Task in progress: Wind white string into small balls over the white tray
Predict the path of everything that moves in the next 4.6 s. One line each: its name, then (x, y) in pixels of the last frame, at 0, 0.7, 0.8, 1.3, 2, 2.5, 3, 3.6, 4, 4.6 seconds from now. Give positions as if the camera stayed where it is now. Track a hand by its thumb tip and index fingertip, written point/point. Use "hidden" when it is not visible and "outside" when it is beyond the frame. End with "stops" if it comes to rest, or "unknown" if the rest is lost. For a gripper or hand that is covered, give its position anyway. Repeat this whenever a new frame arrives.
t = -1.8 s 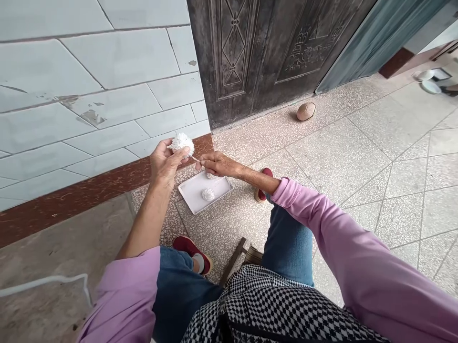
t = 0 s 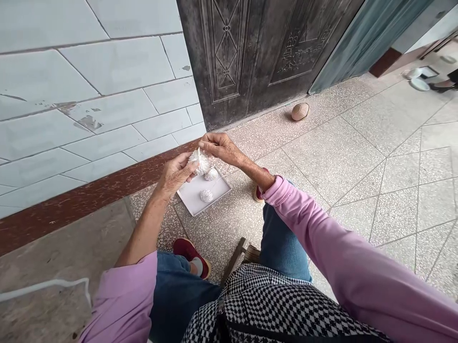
large white string ball: (200, 162) (198, 161) (199, 161) (184, 152) (196, 162) (176, 152) (193, 160) (176, 156) (194, 164) (195, 160)
left hand: (202, 162)/(198, 156) (200, 169)/(196, 152) (201, 168)/(197, 151) (190, 158)/(174, 150) (199, 166)/(192, 153) (181, 156)/(167, 146) (198, 167)/(192, 151) (187, 161)/(176, 150) (199, 170)/(196, 156) (199, 166)/(192, 151)
right hand: (184, 142)/(205, 150) (181, 140)/(201, 148) (182, 138)/(202, 146) (190, 153)/(197, 158) (188, 146)/(202, 152) (184, 169)/(191, 176) (189, 142)/(203, 151) (185, 170)/(191, 177) (192, 145)/(204, 153) (198, 154)/(201, 160)

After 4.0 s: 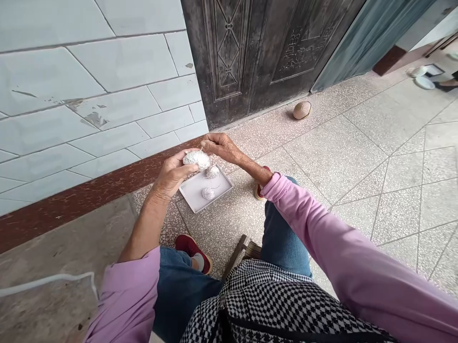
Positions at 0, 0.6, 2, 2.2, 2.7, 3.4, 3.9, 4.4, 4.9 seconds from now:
large white string ball: (196, 160) (197, 156) (190, 160) (199, 165) (175, 153) (197, 160) (180, 152) (186, 154) (194, 158)
left hand: (201, 166)/(198, 152) (201, 162)/(195, 148) (196, 162)/(190, 157) (200, 163)/(198, 161) (180, 148)/(166, 150) (199, 166)/(194, 153) (184, 151)/(174, 145) (197, 159)/(182, 149) (196, 162)/(188, 149)
right hand: (194, 141)/(206, 150) (201, 151)/(203, 157) (191, 145)/(200, 154) (189, 145)/(201, 153) (186, 166)/(193, 174) (185, 142)/(201, 152) (189, 162)/(195, 169) (191, 151)/(197, 160) (194, 145)/(199, 152)

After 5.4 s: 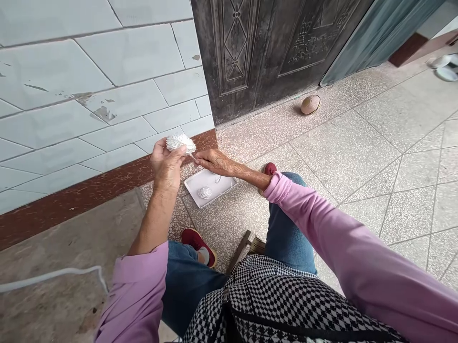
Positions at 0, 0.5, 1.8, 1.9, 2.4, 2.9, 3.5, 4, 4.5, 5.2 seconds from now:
large white string ball: (181, 145) (199, 152) (198, 155) (201, 158) (207, 162) (185, 147) (199, 156) (200, 153) (187, 146) (195, 153)
left hand: (188, 145)/(171, 140) (207, 158)/(195, 147) (208, 159)/(199, 149) (209, 160)/(203, 154) (212, 167)/(207, 158) (190, 150)/(175, 143) (206, 161)/(197, 149) (203, 163)/(192, 147) (195, 152)/(175, 143) (207, 161)/(187, 150)
right hand: (193, 162)/(198, 169) (201, 133)/(210, 144) (201, 145)/(210, 150) (201, 145)/(211, 150) (200, 144)/(209, 151) (194, 159)/(199, 166) (195, 141)/(208, 149) (197, 141)/(206, 148) (197, 156)/(201, 163) (195, 148)/(209, 154)

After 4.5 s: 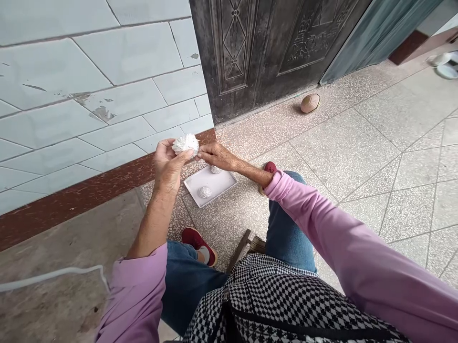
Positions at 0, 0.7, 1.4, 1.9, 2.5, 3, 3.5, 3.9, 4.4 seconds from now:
large white string ball: (186, 146) (194, 153) (205, 159) (182, 147) (201, 156) (198, 154) (185, 148) (202, 160) (188, 147)
left hand: (194, 151)/(174, 143) (206, 160)/(186, 150) (210, 167)/(204, 151) (192, 150)/(170, 143) (204, 161)/(200, 150) (203, 162)/(195, 147) (195, 154)/(181, 143) (206, 169)/(198, 147) (192, 155)/(183, 142)
right hand: (197, 155)/(200, 163) (195, 147)/(209, 153) (189, 140)/(211, 143) (192, 163)/(198, 169) (193, 135)/(208, 146) (187, 137)/(207, 147) (196, 160)/(202, 166) (190, 146)/(207, 153) (193, 148)/(202, 155)

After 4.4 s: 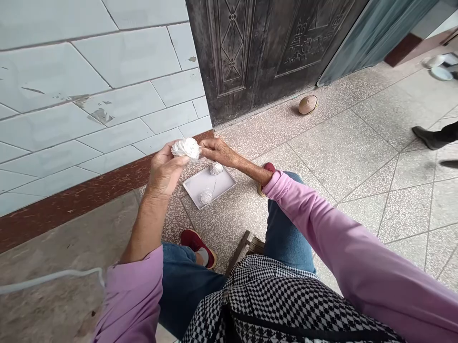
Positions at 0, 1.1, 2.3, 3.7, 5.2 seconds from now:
right hand: (192, 150)/(201, 156) (192, 166)/(201, 171) (196, 150)/(201, 156) (195, 164)/(200, 170) unknown

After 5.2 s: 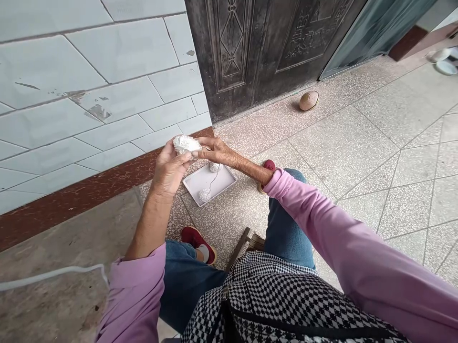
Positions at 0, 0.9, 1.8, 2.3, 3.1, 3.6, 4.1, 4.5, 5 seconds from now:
large white string ball: (187, 146) (180, 149) (183, 148) (196, 155) (191, 149) (184, 148) (202, 158) (201, 158) (189, 148)
small white string ball: (205, 194) (205, 194) (205, 194) (214, 188) stops
left hand: (192, 154)/(182, 140) (191, 148)/(175, 145) (191, 147)/(175, 145) (200, 151)/(193, 148) (195, 153)/(190, 142) (195, 152)/(183, 142) (205, 156)/(203, 152) (208, 160)/(201, 155) (194, 152)/(187, 143)

